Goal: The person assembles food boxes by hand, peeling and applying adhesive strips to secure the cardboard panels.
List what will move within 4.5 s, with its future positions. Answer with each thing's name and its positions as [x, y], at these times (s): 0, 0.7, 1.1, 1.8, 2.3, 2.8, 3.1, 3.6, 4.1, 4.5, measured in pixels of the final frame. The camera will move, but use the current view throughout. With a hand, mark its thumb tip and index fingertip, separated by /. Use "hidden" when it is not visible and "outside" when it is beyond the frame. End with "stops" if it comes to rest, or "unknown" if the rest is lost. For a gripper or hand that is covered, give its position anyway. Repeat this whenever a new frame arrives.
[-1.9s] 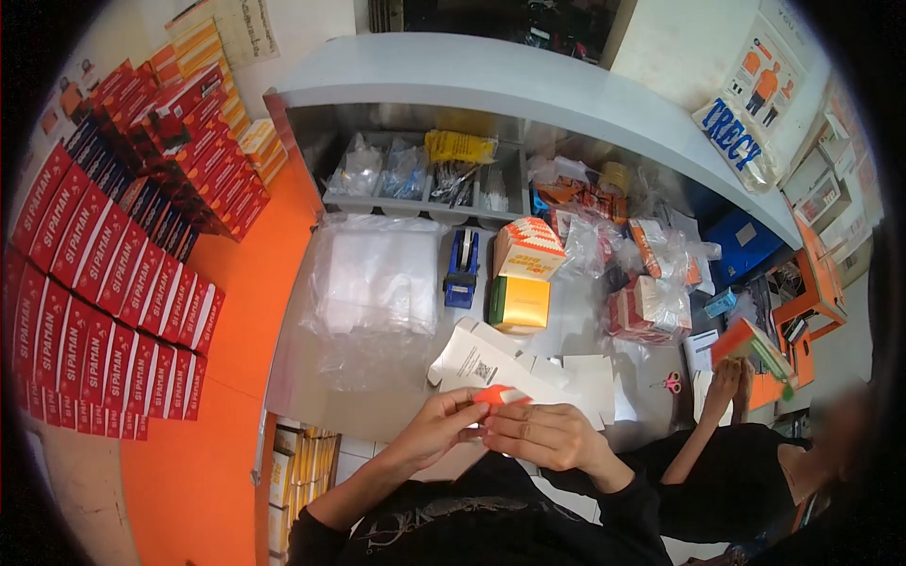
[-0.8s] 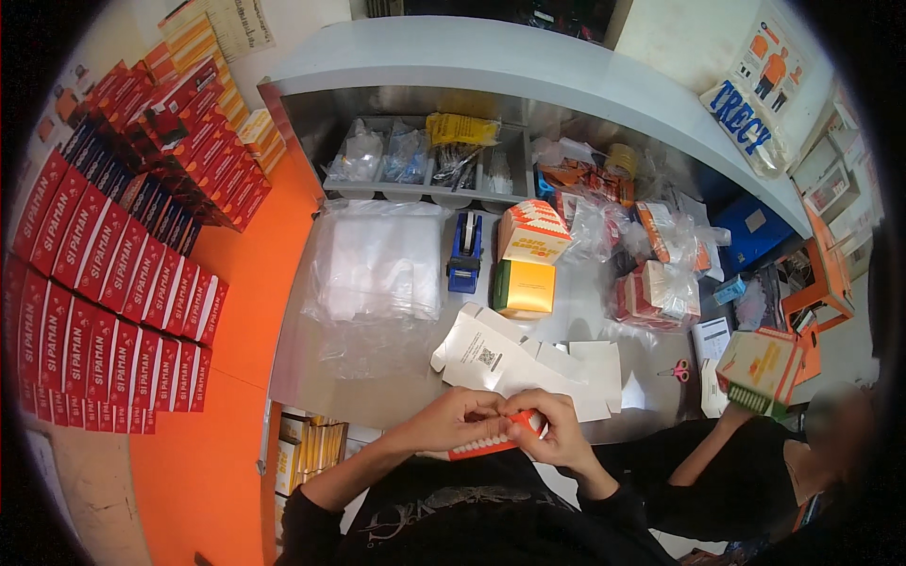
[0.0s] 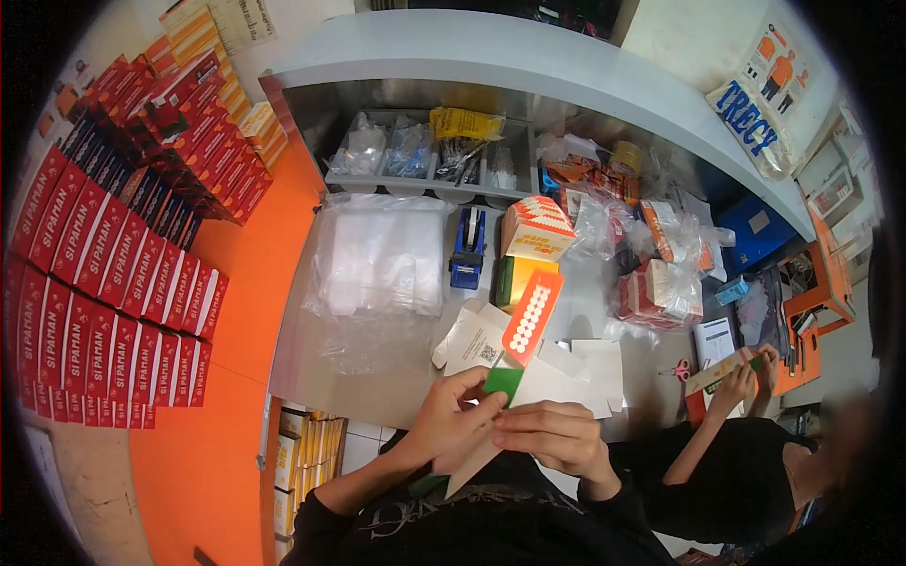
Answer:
printed cardboard food box: [498, 389] [490, 402] [479, 389] [491, 424] [507, 396] [523, 385] [527, 388] [509, 408] [466, 390] [480, 421]
left hand: [506, 401]/[507, 387] [505, 427]/[518, 407] [504, 428]/[504, 415] [500, 427]/[519, 411] [479, 417]/[482, 398] [494, 427]/[505, 404] [488, 424]/[498, 404] [498, 422]/[498, 415] [482, 396]/[476, 374] [494, 406]/[505, 390]
right hand: [513, 444]/[501, 437] [519, 431]/[513, 423] [513, 442]/[514, 433] [524, 437]/[499, 419] [508, 430]/[517, 367] [514, 423]/[523, 420] [519, 429]/[525, 425] [501, 428]/[509, 415] [506, 392]/[514, 354] [514, 443]/[507, 437]

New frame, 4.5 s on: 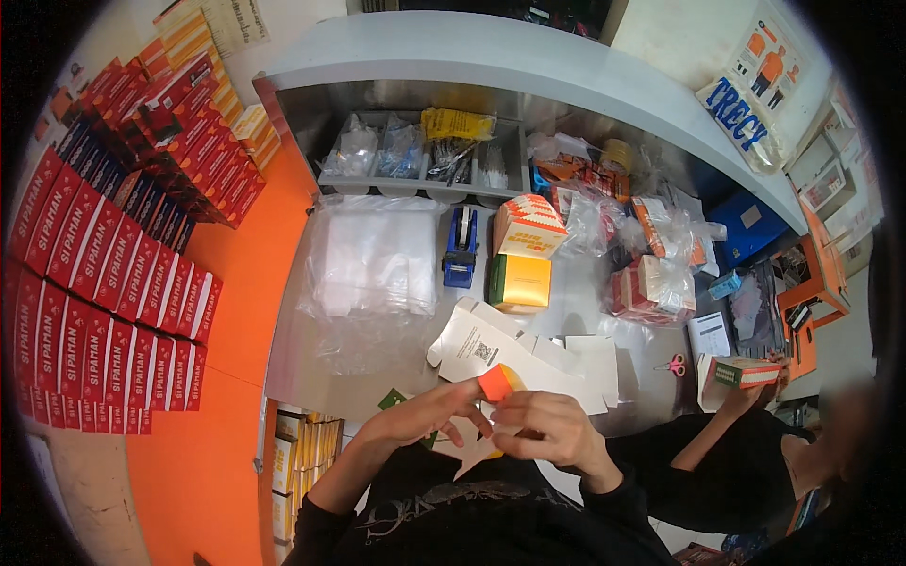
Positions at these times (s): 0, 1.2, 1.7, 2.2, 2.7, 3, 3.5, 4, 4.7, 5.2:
printed cardboard food box: [474, 417] [498, 437] [479, 450] [479, 446] [481, 450] [481, 449] [480, 451] [496, 403] [482, 384] [493, 347]
left hand: [488, 402]/[499, 387] [481, 434]/[469, 402] [487, 433]/[488, 435] [486, 435]/[494, 436] [486, 437]/[496, 436] [484, 436]/[496, 436] [482, 443]/[497, 433] [482, 398]/[466, 354] [475, 376]/[465, 369] [461, 369]/[458, 373]
right hand: [509, 439]/[502, 433] [522, 414]/[521, 423] [508, 445]/[505, 433] [509, 450]/[501, 439] [509, 441]/[500, 424] [509, 444]/[497, 423] [505, 450]/[504, 437] [525, 420]/[543, 392] [504, 375]/[499, 364] [520, 376]/[510, 371]

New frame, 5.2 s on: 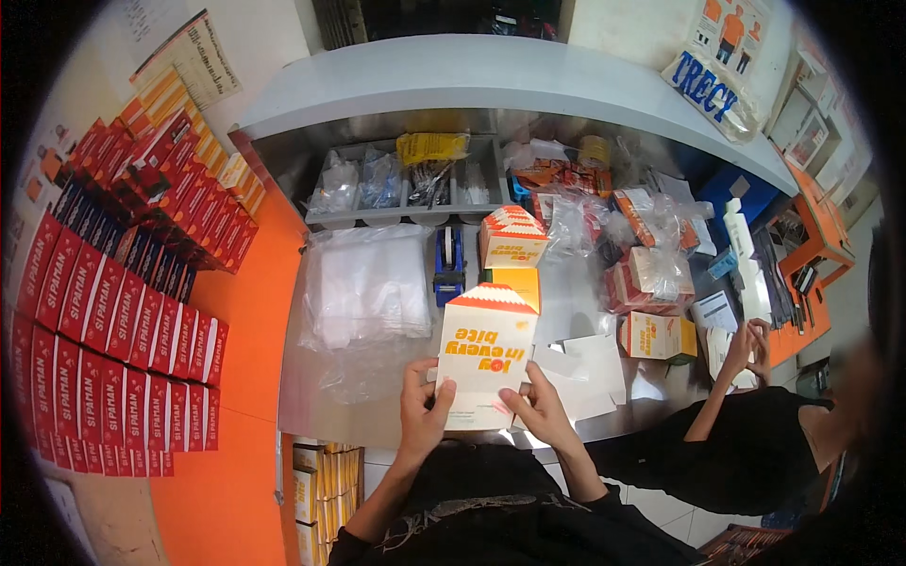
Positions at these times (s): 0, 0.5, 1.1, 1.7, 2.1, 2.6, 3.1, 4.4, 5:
printed cardboard food box: [484, 361] [525, 413] [515, 266] [510, 266] [508, 271] [516, 269] stops
printed cardboard food box blank: [555, 382] [555, 382] [555, 382] [555, 382] [517, 376] [535, 385] [536, 372] [511, 421] [485, 425]
left hand: [455, 386]/[452, 390] [485, 405]/[493, 398] [509, 289]/[482, 263] [491, 279]/[488, 260] [489, 284]/[482, 250] [522, 322]/[505, 262] [520, 322]/[502, 265] [493, 381]/[493, 378] [484, 387]/[488, 382]
right hand: [514, 386]/[505, 382] [522, 360]/[512, 362] [521, 284]/[544, 271] [462, 407]/[457, 383] [493, 385]/[494, 376] [505, 404]/[509, 400] [506, 386]/[501, 386] [513, 404]/[514, 400] [481, 425]/[480, 392]

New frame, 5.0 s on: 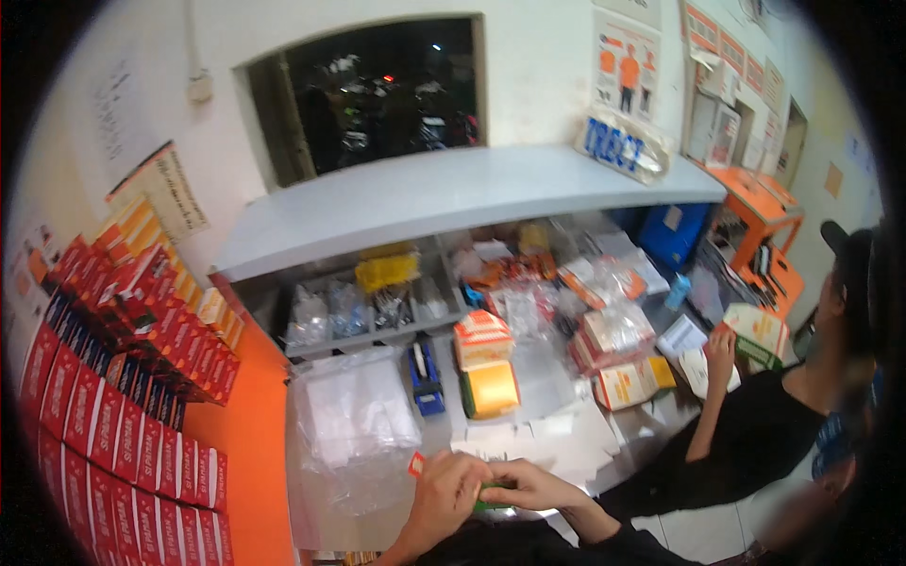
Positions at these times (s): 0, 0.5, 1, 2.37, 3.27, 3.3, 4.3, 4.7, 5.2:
printed cardboard food box blank: [478, 492] [491, 453] [493, 469] [515, 474] [493, 533] [493, 536] [467, 485] stops
left hand: [476, 471]/[480, 466] [460, 478]/[458, 470] [472, 476]/[478, 472] [505, 493]/[501, 488] [518, 515]/[520, 507] [522, 521]/[524, 513] [466, 506]/[463, 493] [483, 497]/[495, 498] [500, 511]/[501, 492]
right hand: [483, 502]/[475, 476] [498, 470]/[493, 445] [496, 515]/[484, 507] [539, 502]/[534, 492] [530, 506]/[521, 500] [527, 512]/[516, 506] [554, 442]/[553, 427] [498, 526]/[490, 517] [518, 509]/[506, 503]

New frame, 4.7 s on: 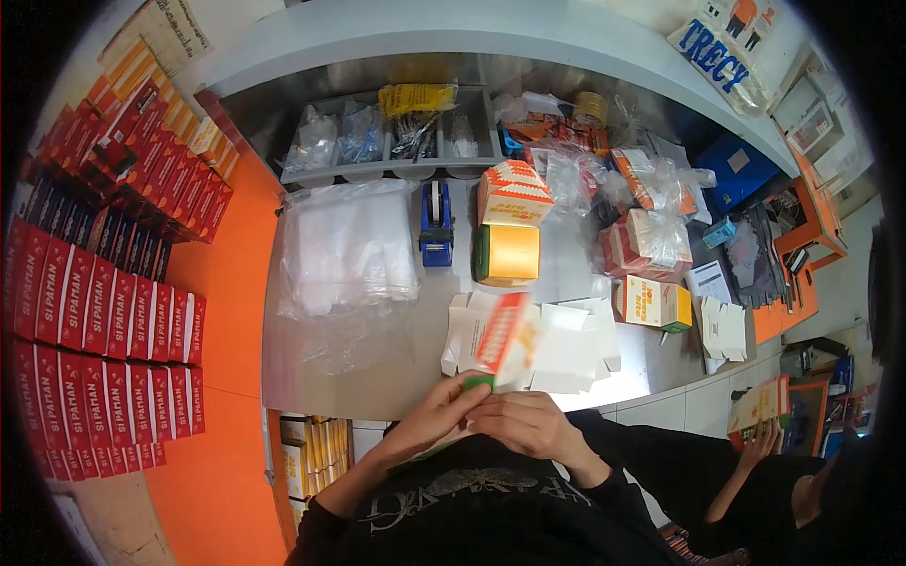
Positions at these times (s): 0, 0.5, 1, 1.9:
printed cardboard food box blank: [484, 371] [478, 373] [485, 414] [513, 372]
left hand: [480, 390]/[490, 392] [498, 417]/[504, 392] [496, 431]/[513, 417] [483, 411]/[488, 389]
right hand: [489, 431]/[484, 420] [516, 418]/[508, 409] [484, 461]/[471, 428] [506, 411]/[501, 399]

